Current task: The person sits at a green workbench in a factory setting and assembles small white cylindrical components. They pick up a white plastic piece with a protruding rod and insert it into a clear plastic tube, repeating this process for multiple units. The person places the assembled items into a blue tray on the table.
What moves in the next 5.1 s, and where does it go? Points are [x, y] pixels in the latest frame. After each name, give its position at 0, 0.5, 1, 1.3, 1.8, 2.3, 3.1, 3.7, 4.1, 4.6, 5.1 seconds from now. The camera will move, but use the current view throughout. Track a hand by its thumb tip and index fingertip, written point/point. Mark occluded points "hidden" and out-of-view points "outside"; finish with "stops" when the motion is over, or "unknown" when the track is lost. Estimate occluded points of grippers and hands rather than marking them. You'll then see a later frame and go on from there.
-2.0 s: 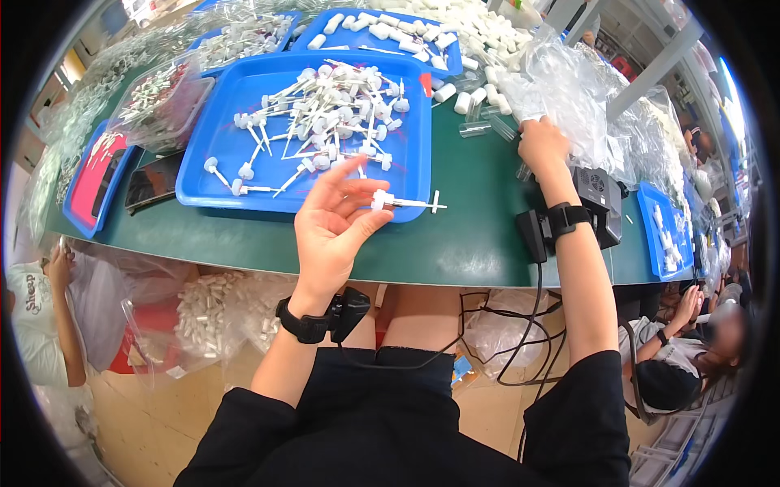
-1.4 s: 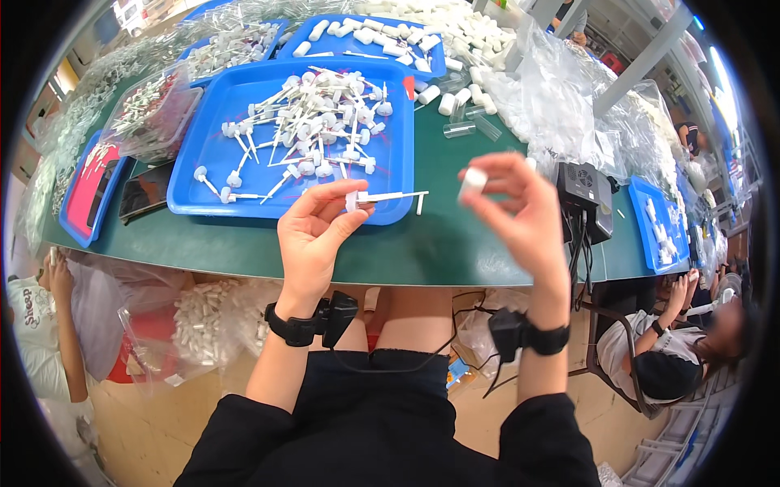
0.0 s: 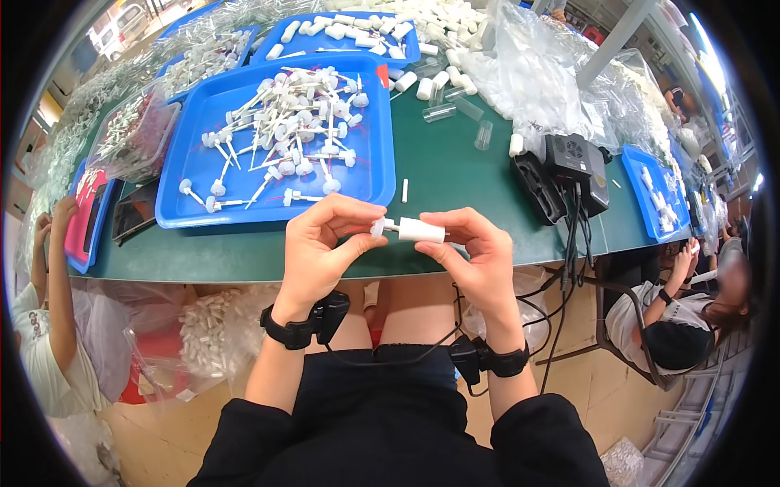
white rod with round cap and red wires: [383, 226] [383, 240] [373, 233] [370, 220] [356, 233] [352, 235] [371, 250] [384, 270] [387, 263] [395, 284] [399, 298]
white plastic cylinder: [422, 231] [409, 241] [397, 233] [396, 223] [379, 231] [375, 239] [388, 249] [410, 269] [408, 268] [418, 285] [421, 301]
clear plastic tube: [484, 135] [484, 135] [484, 135] hidden hidden hidden [466, 260] [466, 274] [449, 276] [449, 288] [446, 303]
left hand: [374, 237]/[377, 212] [376, 245]/[377, 231] [387, 248]/[367, 224] [385, 237]/[378, 209] [368, 251]/[362, 218] [364, 246]/[369, 225] [381, 258]/[378, 242] [393, 277]/[394, 259] [391, 273]/[389, 254] [390, 295]/[392, 272] [395, 304]/[396, 288]
right hand: [424, 244]/[426, 220] [411, 254]/[413, 230] [407, 244]/[406, 220] [484, 146]/[486, 136] [473, 176]/[475, 166] [477, 171]/[491, 162] [434, 274]/[426, 242] [437, 289]/[430, 259] [429, 292]/[423, 259] [426, 297]/[424, 281] [419, 310]/[418, 284]

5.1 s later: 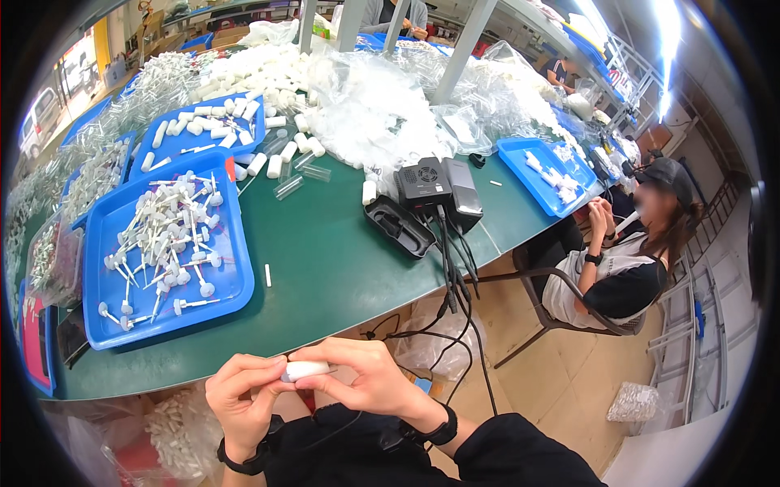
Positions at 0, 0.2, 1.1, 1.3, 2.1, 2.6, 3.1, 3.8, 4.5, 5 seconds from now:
white rod with round cap and red wires: [288, 373] [288, 380] [320, 365] [333, 367] [327, 357] [321, 371] [295, 382] [289, 356] [324, 321] [323, 339]
white plastic cylinder: [308, 370] [309, 376] [337, 364] [345, 367] [341, 358] [337, 372] [313, 380] [307, 354] [326, 342] [324, 344]
clear plastic tube: [322, 369] [322, 375] [348, 364] [354, 368] [349, 360] [347, 375] [324, 380] [319, 356] [327, 357] hidden
left hand: [289, 378]/[281, 365] [292, 385]/[284, 374] [314, 371]/[306, 358] [323, 371]/[318, 363] [318, 364]/[319, 347] [309, 374]/[319, 362] [295, 387]/[288, 377] [284, 362]/[279, 343] [314, 356]/[298, 302] [319, 360]/[307, 323]
right hand: [308, 379]/[299, 357] [308, 383]/[296, 362] [349, 366]/[335, 345] [358, 368]/[346, 346] [350, 363]/[343, 342] [344, 376]/[335, 354] [314, 387]/[307, 370] [300, 362]/[302, 340] [347, 305]/[312, 358] [325, 330]/[328, 372]

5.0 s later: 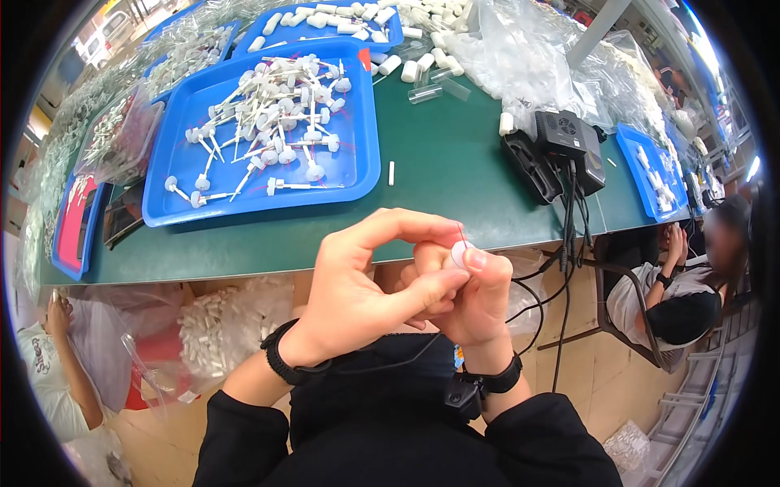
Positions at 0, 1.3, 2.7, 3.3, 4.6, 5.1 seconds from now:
white rod with round cap and red wires: [462, 252] [447, 249] [323, 249] hidden hidden hidden
white plastic cylinder: [461, 258] [439, 261] [343, 262] hidden hidden hidden
clear plastic tube: hidden [433, 270] [356, 271] hidden hidden hidden
left hand: [448, 275]/[449, 229] [452, 269]/[429, 227] [310, 251]/[311, 217] [185, 339]/[189, 320] [322, 303]/[315, 298] [304, 319]/[295, 311]
right hand: [475, 240]/[448, 293] [472, 214]/[440, 295] [382, 288]/[385, 273] [447, 263]/[452, 254] [455, 217]/[457, 215] [457, 216]/[459, 215]

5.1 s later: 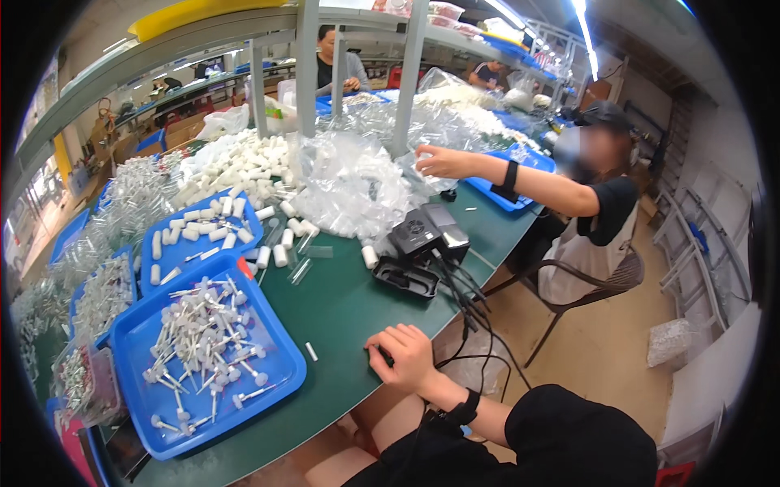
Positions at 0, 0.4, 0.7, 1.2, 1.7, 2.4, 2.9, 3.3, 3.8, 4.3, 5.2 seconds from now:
left hand: [318, 477]/[306, 474] outside [307, 483]/[304, 473] outside [245, 474]/[233, 457] [238, 451]/[231, 434] [263, 442]/[255, 428] [226, 467]/[221, 448] [263, 447]/[252, 431] [222, 464]/[220, 444] [253, 460]/[246, 443]
right hand: [376, 350]/[376, 349] [388, 309]/[383, 304] [371, 208]/[367, 197] [377, 368]/[375, 365] [423, 330]/[420, 326] [425, 330]/[425, 328] [417, 335]/[417, 333] [413, 336]/[415, 336] [429, 320]/[430, 318] [408, 284]/[383, 263] [394, 265]/[375, 261]

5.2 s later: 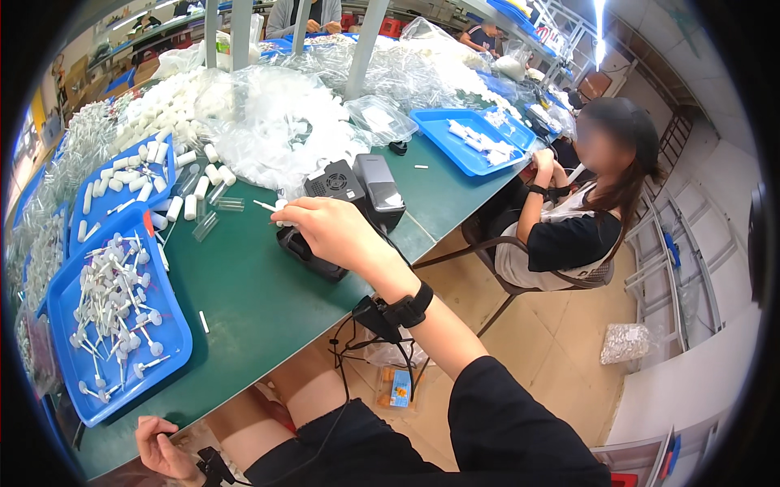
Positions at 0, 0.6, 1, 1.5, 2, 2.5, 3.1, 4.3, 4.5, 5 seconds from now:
white rod with round cap: hidden hidden hidden hidden hidden [231, 292] [229, 275] [265, 284] [264, 281] [271, 285]
white rod with round grayish cap: [145, 366] [145, 366] [145, 366] [145, 366] [145, 366] [145, 366] [145, 366] [153, 351] [152, 346] [160, 354]
left hand: [158, 433]/[152, 415] [152, 439]/[146, 421] [168, 431]/[161, 414] [160, 441]/[153, 423] [159, 442]/[154, 426] [183, 415]/[176, 403] [180, 422]/[175, 408] [154, 344]/[150, 339] [149, 346]/[146, 337] [163, 360]/[154, 353]
right hand: [303, 224]/[281, 219] [304, 220]/[285, 208] [289, 228]/[266, 211] [255, 287]/[236, 278] [245, 289]/[229, 283] [242, 311]/[236, 308] [232, 282]/[214, 274] [261, 291]/[260, 275] [262, 289]/[259, 272] [267, 293]/[257, 276]

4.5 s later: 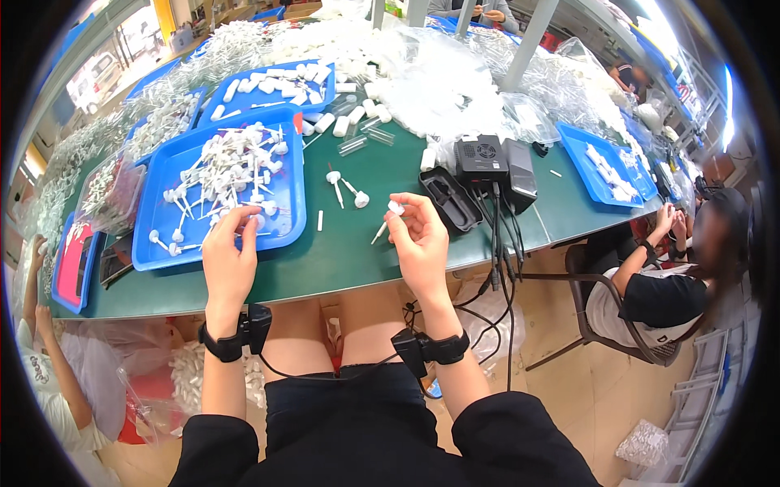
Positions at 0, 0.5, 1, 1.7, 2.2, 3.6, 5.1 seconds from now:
white rod with round cap: [391, 213] [396, 218] [396, 218] [386, 169] [386, 169] [374, 198] hidden
white rod with round grayish cap: [258, 222] [262, 235] [255, 237] [252, 235] [249, 237] [239, 240] [246, 236]
left hand: [254, 221]/[255, 213] [261, 239]/[256, 229] [250, 242]/[250, 234] [246, 241]/[231, 212] [243, 246]/[233, 223] [226, 245]/[229, 229] [237, 244]/[239, 232]
right hand: [391, 214]/[394, 199] [393, 220]/[392, 202] [391, 213]/[396, 195] [398, 193]/[417, 168] [406, 211]/[406, 204] [378, 225]/[382, 215] [334, 211]/[350, 163]

